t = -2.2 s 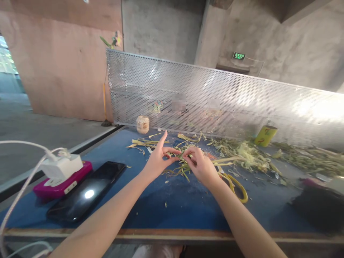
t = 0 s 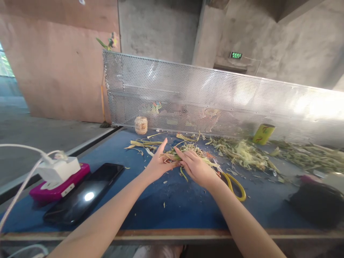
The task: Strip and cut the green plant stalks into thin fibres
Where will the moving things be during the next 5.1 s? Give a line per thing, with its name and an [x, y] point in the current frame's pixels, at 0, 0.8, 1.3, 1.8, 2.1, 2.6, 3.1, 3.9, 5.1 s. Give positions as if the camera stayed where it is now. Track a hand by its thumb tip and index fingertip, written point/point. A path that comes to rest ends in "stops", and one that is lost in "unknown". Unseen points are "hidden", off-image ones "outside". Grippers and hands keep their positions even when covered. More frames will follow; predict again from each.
green plant stalk with thin leaves: [182, 160] [183, 161] [185, 159] [182, 157] [186, 159] [188, 160] [185, 166] [185, 170] [181, 162]
left hand: [181, 162]/[166, 139] [178, 162]/[172, 143] [177, 160]/[172, 140] [178, 161]/[180, 148] [181, 163]/[188, 154] [180, 166]/[173, 148] [183, 159]/[167, 137] [174, 167]/[177, 148] [179, 158]/[169, 138]
right hand: [182, 162]/[173, 148] [180, 168]/[175, 158] [183, 161]/[180, 153] [184, 153]/[179, 145] [186, 153]/[181, 156] [191, 151]/[185, 158] [189, 161]/[182, 163] [177, 178]/[177, 180] [183, 161]/[175, 156]

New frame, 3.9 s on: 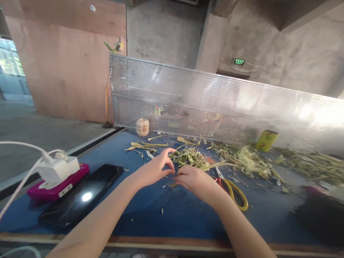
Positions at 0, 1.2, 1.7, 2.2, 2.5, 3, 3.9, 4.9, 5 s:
green plant stalk with thin leaves: [185, 175] [181, 166] [181, 169] [181, 168] [181, 166] [184, 171] stops
left hand: [174, 171]/[178, 152] [180, 163]/[170, 141] [181, 166]/[171, 147] [182, 164]/[171, 150] [182, 164]/[170, 150] [185, 171]/[168, 144] [183, 164]/[172, 146] [182, 164]/[171, 145] [182, 164]/[171, 143]
right hand: [177, 182]/[176, 184] [183, 166]/[176, 160] [182, 163]/[174, 161] [183, 164]/[177, 159] [183, 166]/[178, 156] [185, 165]/[176, 158] [185, 163]/[181, 164] [186, 163]/[183, 161] [186, 162]/[183, 160]

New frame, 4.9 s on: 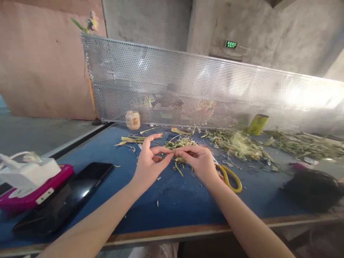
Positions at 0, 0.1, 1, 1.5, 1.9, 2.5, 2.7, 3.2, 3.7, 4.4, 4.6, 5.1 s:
green plant stalk with thin leaves: [178, 159] [178, 160] [178, 162] [178, 161] [178, 160] [178, 163] [178, 164] [178, 165] [181, 164] stops
left hand: [174, 155]/[161, 136] [174, 155]/[162, 134] [168, 152]/[168, 141] [176, 157]/[163, 134] [173, 157]/[165, 132] [171, 158]/[176, 158] [171, 159]/[175, 158] [172, 157]/[174, 151] [174, 159]/[162, 127] [173, 161]/[166, 131] [174, 164]/[173, 138] [175, 166]/[168, 133]
right hand: [178, 153]/[175, 152] [179, 153]/[175, 151] [179, 156]/[175, 155] [180, 154]/[177, 154] [180, 155]/[176, 154] [178, 159]/[175, 158] [178, 161]/[175, 161] [178, 162]/[174, 166] [180, 159]/[176, 162] [180, 160]/[176, 164] [180, 160]/[176, 163] [180, 159]/[176, 158]

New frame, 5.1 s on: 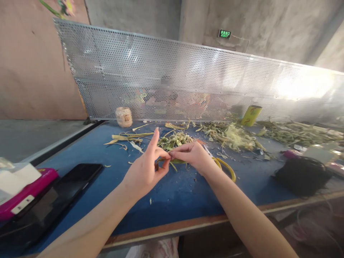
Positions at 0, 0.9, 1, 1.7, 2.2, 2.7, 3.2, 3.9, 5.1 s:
green plant stalk with thin leaves: [174, 161] [172, 159] [172, 158] [166, 162] [170, 163] [173, 169] [175, 170] [175, 170] [172, 174]
left hand: [166, 162]/[156, 128] [163, 156]/[148, 126] [163, 152]/[150, 129] [166, 157]/[163, 147] [167, 161]/[161, 145] [170, 167]/[166, 147] [172, 170]/[167, 146] [172, 167]/[167, 145] [173, 168]/[169, 150]
right hand: [171, 155]/[168, 154] [170, 154]/[168, 153] [171, 153]/[168, 152] [172, 156]/[164, 159] [169, 157]/[165, 158] [175, 161]/[170, 164] [175, 164]/[170, 167] [177, 165]/[172, 168] [180, 166]/[173, 172]

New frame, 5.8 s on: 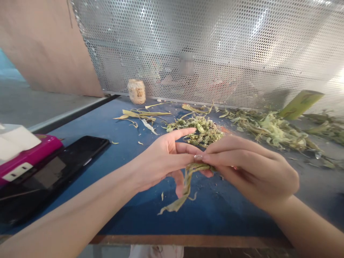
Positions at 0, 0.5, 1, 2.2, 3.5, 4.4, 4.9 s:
green plant stalk with thin leaves: [198, 167] [198, 168] [200, 167] [199, 167] [191, 170] [194, 165] [197, 165]
left hand: [202, 157]/[193, 128] [204, 158]/[192, 129] [204, 155]/[196, 131] [204, 157]/[202, 138] [206, 155]/[207, 138] [208, 155]/[209, 141] [205, 154]/[212, 143]
right hand: [217, 162]/[203, 170] [219, 162]/[206, 171] [222, 160]/[211, 165] [222, 161]/[211, 168] [219, 184]/[210, 193] [219, 178]/[214, 168] [210, 179]/[200, 160]

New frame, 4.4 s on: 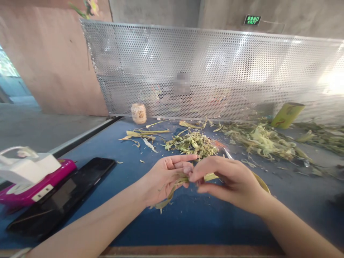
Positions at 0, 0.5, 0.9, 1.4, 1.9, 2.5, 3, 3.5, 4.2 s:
left hand: [194, 171]/[197, 158] [193, 170]/[199, 160] [192, 170]/[196, 159] [192, 171]/[196, 162] [192, 169]/[197, 162] [190, 164]/[194, 156] [189, 166]/[190, 156] [176, 149]/[174, 147] [185, 168]/[181, 158]
right hand: [202, 189]/[196, 181] [196, 191]/[186, 175] [201, 181]/[188, 181] [199, 181]/[187, 178] [197, 181]/[188, 180] [195, 170]/[191, 177] [195, 170]/[192, 177] [196, 166]/[192, 172] [195, 169]/[191, 174]

